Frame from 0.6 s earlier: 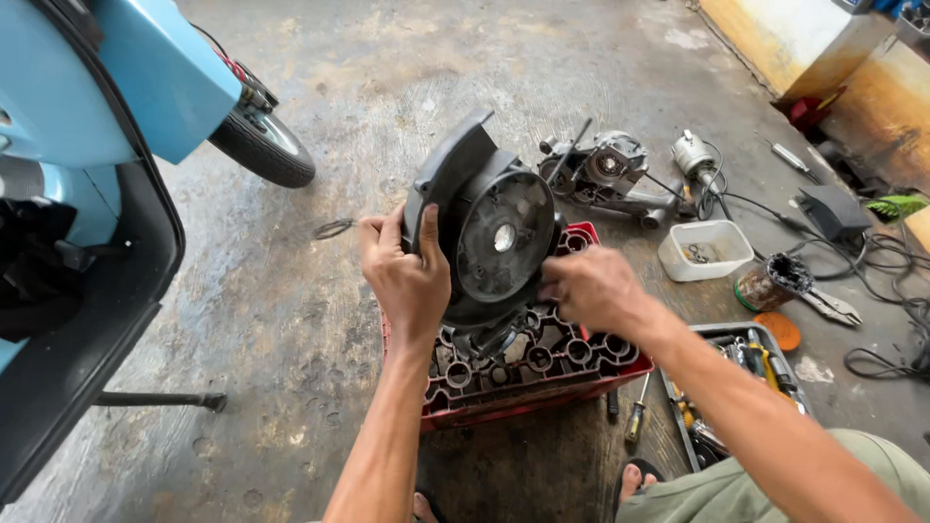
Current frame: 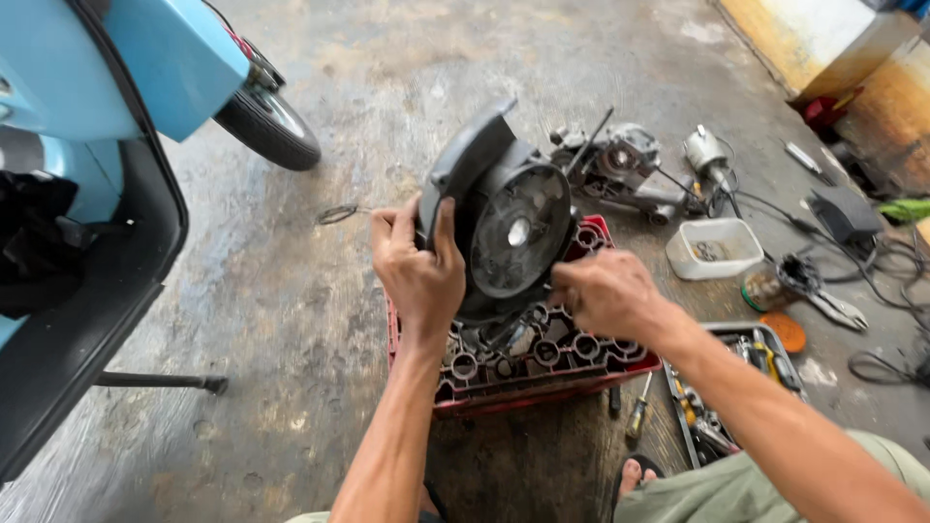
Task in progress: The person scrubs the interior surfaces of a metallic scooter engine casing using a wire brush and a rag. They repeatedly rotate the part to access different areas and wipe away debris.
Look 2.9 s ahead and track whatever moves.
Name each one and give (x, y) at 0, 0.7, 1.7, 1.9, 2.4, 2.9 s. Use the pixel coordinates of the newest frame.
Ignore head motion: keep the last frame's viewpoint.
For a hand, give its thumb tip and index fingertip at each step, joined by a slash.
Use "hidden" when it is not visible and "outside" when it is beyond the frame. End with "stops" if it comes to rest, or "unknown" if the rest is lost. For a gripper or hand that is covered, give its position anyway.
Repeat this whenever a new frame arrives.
dark round metal engine casing: (501, 227) (495, 222) (497, 236) (497, 243) stops
small wire brush: (551, 291) (567, 271) (560, 284) (561, 289) (544, 316) (509, 341)
left hand: (446, 206)/(423, 202) (444, 210)/(423, 200) (449, 223)/(426, 214) (448, 221)/(428, 214) (431, 231)/(415, 221) (411, 249)/(403, 239)
right hand: (577, 290)/(572, 286) (583, 290)/(579, 283) (584, 298)/(579, 296) (589, 299)/(577, 301) (579, 306)/(568, 310) (537, 338)/(539, 336)

